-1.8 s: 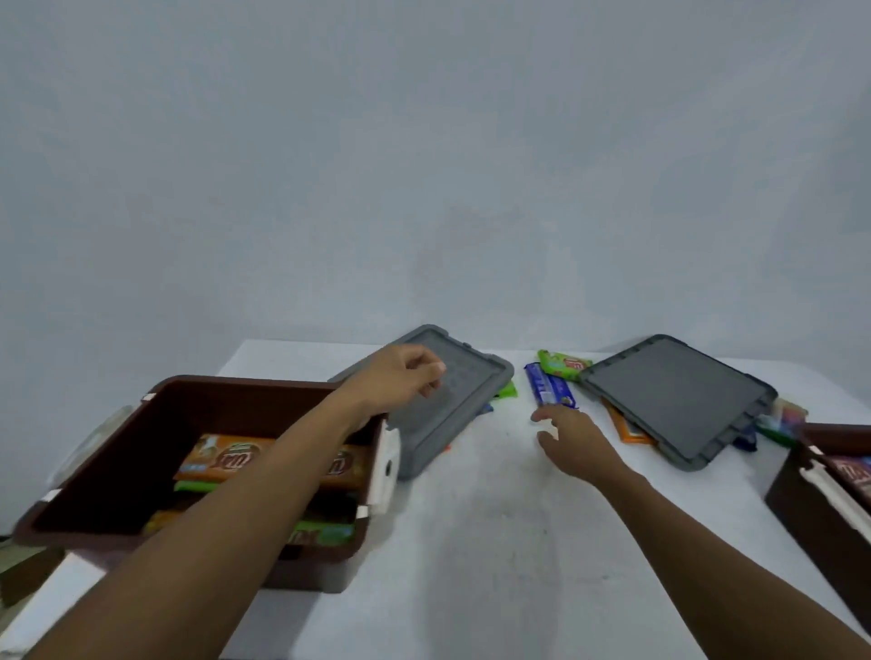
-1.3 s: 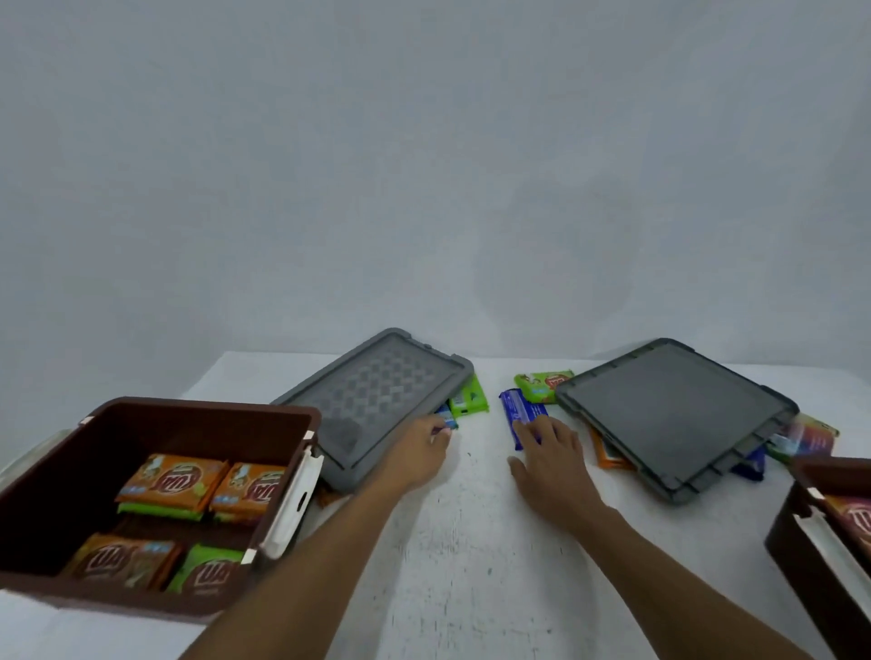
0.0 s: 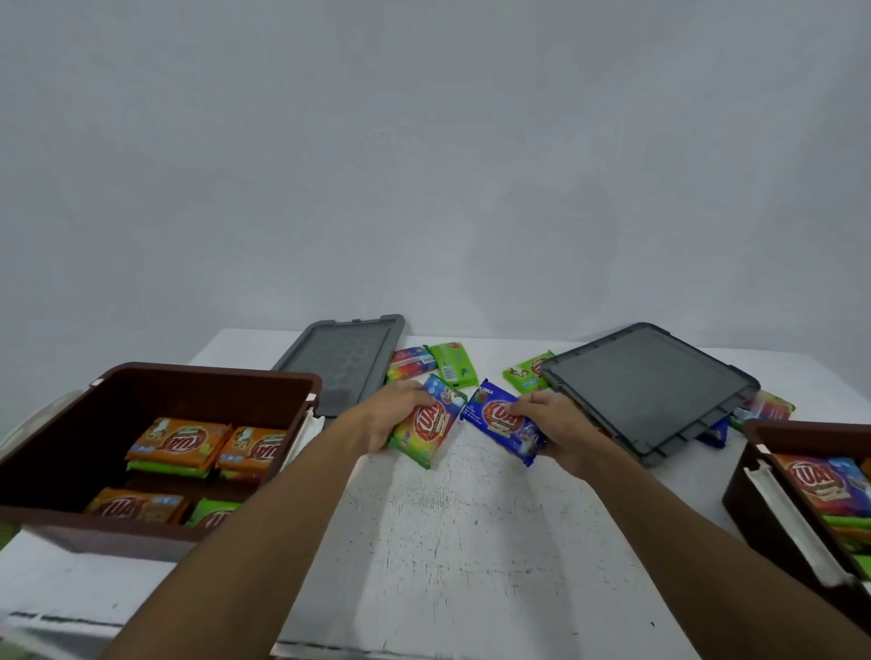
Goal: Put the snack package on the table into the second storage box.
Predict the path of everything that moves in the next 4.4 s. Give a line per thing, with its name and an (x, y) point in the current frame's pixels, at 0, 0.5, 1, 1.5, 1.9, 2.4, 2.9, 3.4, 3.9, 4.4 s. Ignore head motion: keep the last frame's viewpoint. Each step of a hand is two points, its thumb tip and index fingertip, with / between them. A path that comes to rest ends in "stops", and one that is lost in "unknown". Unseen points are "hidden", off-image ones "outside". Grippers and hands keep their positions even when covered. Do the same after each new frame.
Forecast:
blue snack packet: (504, 422) (393, 410) (191, 440) (207, 498) (210, 501) (220, 509) stops
rainbow snack packet: (429, 420) (301, 399) (133, 459) (114, 487) (127, 489) (131, 500) stops
green snack packet: (531, 372) (531, 372) (531, 372) (531, 372) (531, 372) (531, 372) (531, 372) (531, 372) (531, 372) (527, 391)
left hand: (441, 399)/(439, 398) (317, 381)/(326, 377) (153, 445)/(174, 430) (136, 482)/(159, 473) (146, 474)/(178, 472) (169, 451)/(191, 438) (166, 457)/(194, 425) (245, 383)/(252, 374) (407, 370)/(403, 368) (460, 406)/(460, 373)
right hand: (501, 407)/(508, 412) (381, 396)/(393, 381) (194, 422)/(207, 401) (220, 479)/(213, 475) (207, 481)/(212, 483) (234, 456)/(231, 448) (246, 454)/(254, 432) (362, 393)/(353, 388) (477, 402)/(472, 392) (510, 420)/(517, 391)

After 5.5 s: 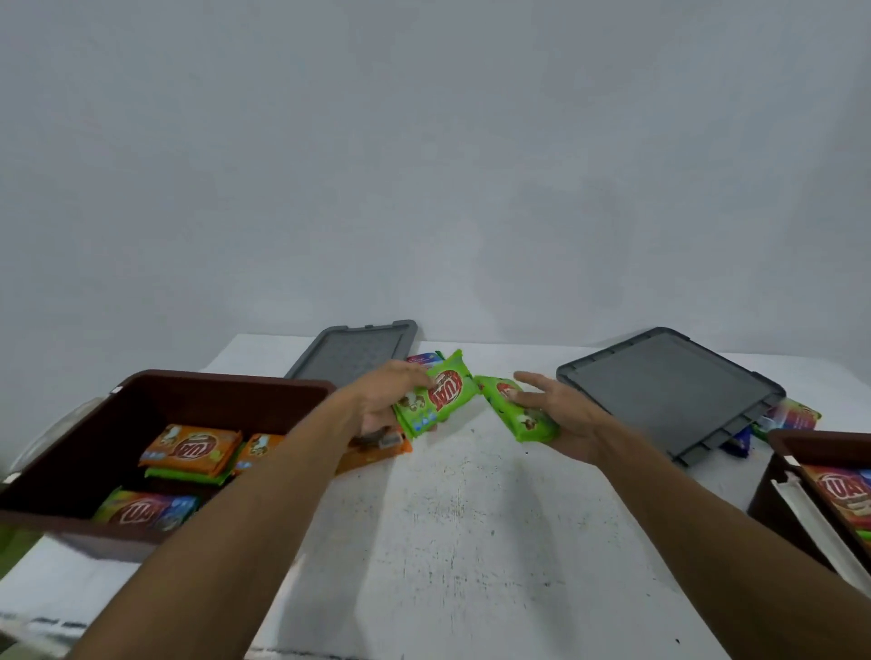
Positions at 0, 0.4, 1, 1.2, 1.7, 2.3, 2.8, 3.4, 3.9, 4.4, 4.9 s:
green snack packet: (435, 393) (296, 378) (199, 442) (199, 448) (195, 443) (185, 446) (193, 440) stops
green snack packet: (517, 408) (394, 390) (289, 441) (283, 443) (279, 447) (267, 451) stops
orange snack packet: (377, 450) (377, 450) (377, 450) (377, 450) (377, 450) (377, 450) (377, 450) (387, 446) (395, 443) (398, 440) (415, 429)
rainbow snack packet: (425, 359) (425, 359) (425, 359) (425, 359) (425, 359) (425, 359) (425, 359) (425, 359) (430, 373) (435, 384) (488, 401)
left hand: (438, 387)/(441, 390) (289, 369)/(301, 367) (199, 433)/(214, 431) (198, 433)/(218, 412) (181, 461)/(215, 425) (198, 442)/(212, 426) (268, 376)/(267, 381) (414, 421)/(403, 420) (389, 456)/(400, 424) (388, 398)/(401, 417) (406, 383)/(427, 403)
right hand: (505, 395)/(506, 379) (369, 390)/(368, 359) (263, 439)/(251, 412) (261, 437)/(255, 410) (244, 457)/(266, 428) (240, 437)/(254, 430) (391, 395)/(384, 392) (469, 392)/(453, 377) (449, 408)/(436, 377) (457, 415)/(451, 381) (495, 381)/(495, 389)

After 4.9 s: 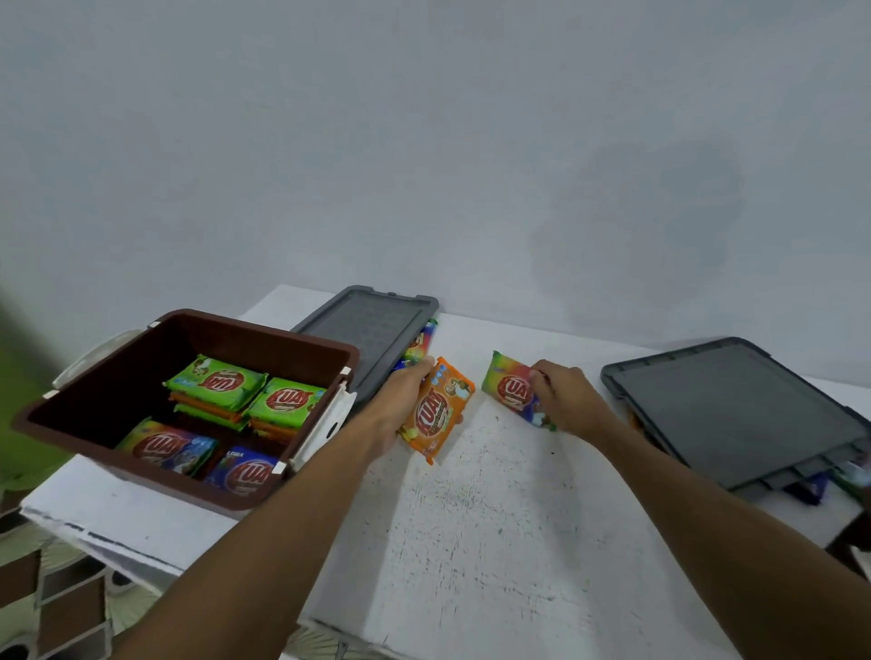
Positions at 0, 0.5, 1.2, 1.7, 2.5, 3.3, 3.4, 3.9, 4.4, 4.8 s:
orange snack packet: (435, 410) (445, 385) (185, 408) (189, 431) stops
rainbow snack packet: (520, 391) (541, 387) (277, 372) (248, 451) (243, 462) stops
orange snack packet: (641, 435) (641, 435) (641, 435) (641, 435) (641, 435) (641, 435) (641, 435) (641, 435) (607, 427) (588, 421)
dark gray smooth box lid: (735, 414) (735, 414) (735, 414) (735, 414) (735, 414) (735, 414) (735, 414) (735, 414) (759, 406) (763, 406)
left hand: (434, 359)/(454, 384) (447, 331)/(465, 359) (187, 399)/(214, 385) (181, 429)/(215, 427) (212, 392)/(228, 388) (503, 420)/(500, 420) (526, 439)/(524, 435) (618, 460)/(640, 436) (613, 439)/(602, 432) (592, 445)/(580, 418)
right hand: (531, 372)/(530, 380) (532, 384)/(529, 376) (258, 359)/(262, 337) (251, 440)/(247, 427) (260, 403)/(267, 392) (594, 474)/(596, 452) (628, 484)/(631, 456) (700, 483)/(684, 432) (698, 448)/(702, 428) (698, 430)/(717, 417)

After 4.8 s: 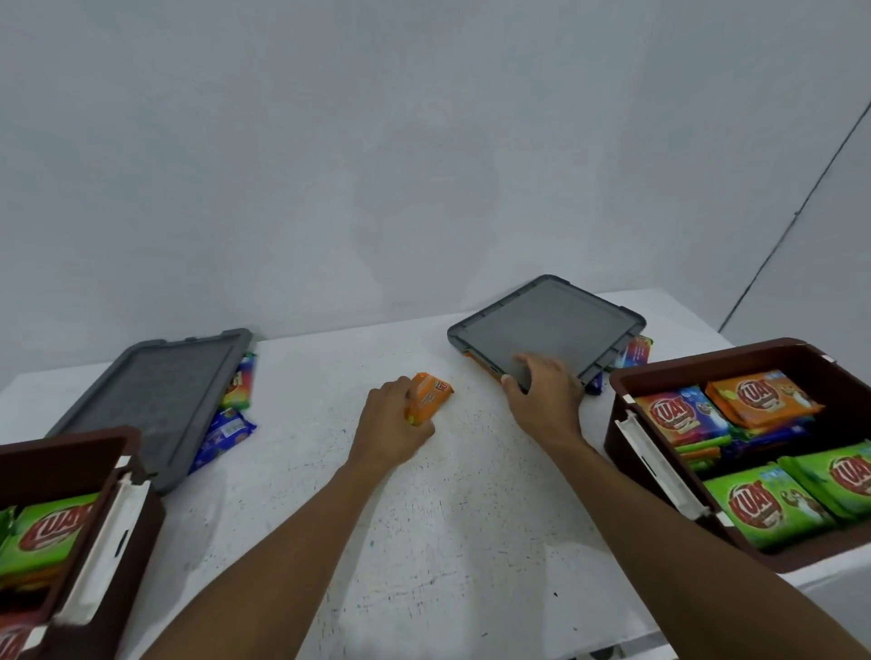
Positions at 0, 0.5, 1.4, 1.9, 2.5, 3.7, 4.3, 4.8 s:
orange snack packet: (426, 399) (348, 354) (359, 387) (404, 395) (390, 393) outside (3, 526) (12, 513)
orange snack packet: hidden (529, 384) (503, 365) (491, 356) (499, 373) outside outside outside
dark gray smooth box lid: (547, 333) (478, 350) (424, 403) (378, 413) stops
left hand: (434, 419)/(417, 400) (337, 361)/(340, 359) (349, 376)/(361, 374) (400, 368)/(415, 381) (380, 362)/(399, 375) outside outside outside
right hand: (508, 372)/(519, 355) (443, 407)/(440, 384) (478, 385)/(509, 347) (494, 370)/(508, 353) (528, 357)/(518, 357) outside outside/(12, 492) outside/(15, 512)

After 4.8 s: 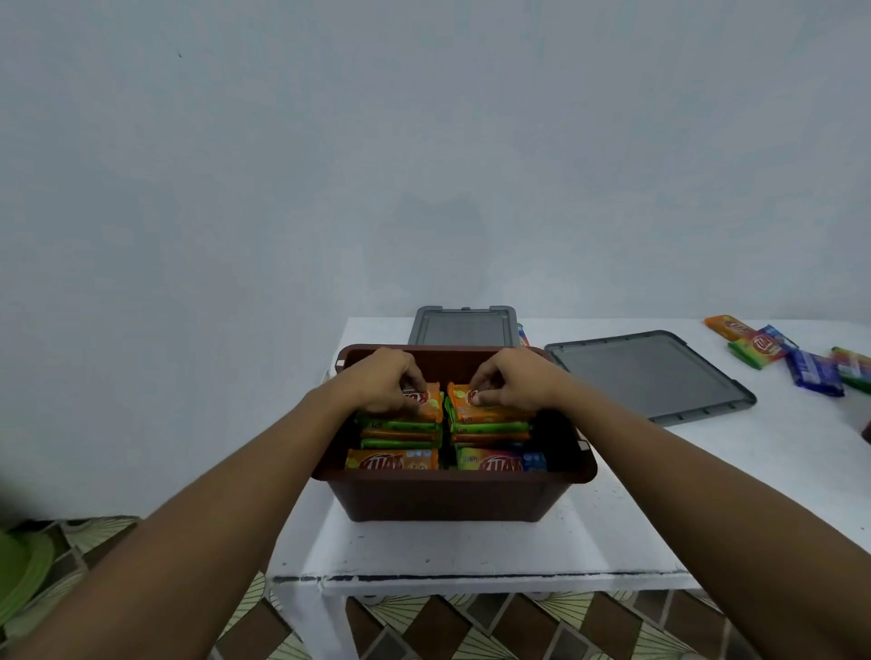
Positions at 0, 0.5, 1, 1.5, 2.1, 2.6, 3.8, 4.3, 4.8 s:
orange snack packet: (729, 327) (729, 327) (729, 327) (729, 327) (739, 329) (715, 319) (405, 431) (392, 457) (396, 452)
rainbow snack packet: (762, 346) (762, 346) (762, 346) (762, 346) (752, 351) (766, 347) (518, 395) (503, 457) (506, 457)
left hand: (423, 406)/(426, 388) (447, 383)/(449, 370) (646, 330)/(642, 329) (715, 339)/(714, 338) (723, 326)/(730, 320) (709, 322)/(707, 314) (408, 427)/(425, 413) (399, 448)/(418, 447) (419, 417)/(423, 412)
right hand: (472, 398)/(470, 390) (520, 357)/(509, 354) (734, 364)/(723, 361) (768, 356)/(773, 348) (748, 345)/(787, 343) (771, 336)/(789, 336) (510, 383)/(496, 376) (503, 443)/(487, 444) (497, 417)/(483, 404)

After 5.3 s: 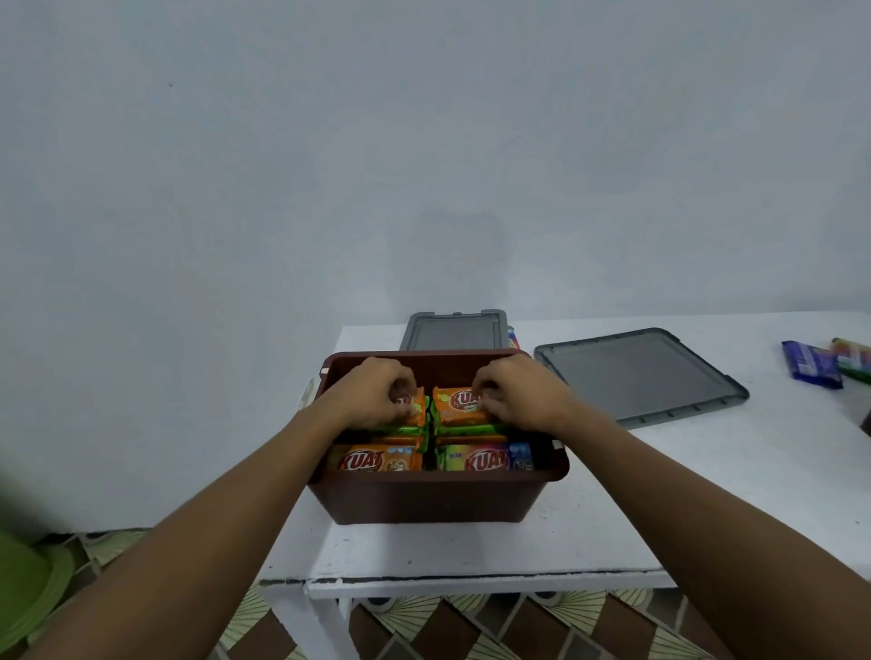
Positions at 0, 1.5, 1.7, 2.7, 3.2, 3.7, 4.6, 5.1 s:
blue snack packet: (812, 363) (812, 363) (813, 364) (597, 317) (393, 398) stops
rainbow snack packet: (853, 358) (857, 365) (854, 368) (683, 310) (495, 379) (471, 395) stops
gray patterned box lid: (456, 332) (456, 332) (456, 332) (456, 332) (456, 332) (456, 332) (456, 332) (453, 354)
left hand: (413, 409)/(417, 393) (824, 350)/(787, 342) (844, 366)/(788, 339) (609, 300)/(617, 310) (406, 384)/(414, 368) (408, 395)/(412, 372) (433, 299)/(432, 316) (445, 299)/(419, 326)
right hand: (479, 397)/(475, 388) (841, 336)/(849, 336) (825, 340)/(846, 340) (677, 303)/(666, 300) (476, 360)/(471, 352) (459, 374)/(453, 362) (503, 326)/(499, 327) (501, 325)/(504, 317)

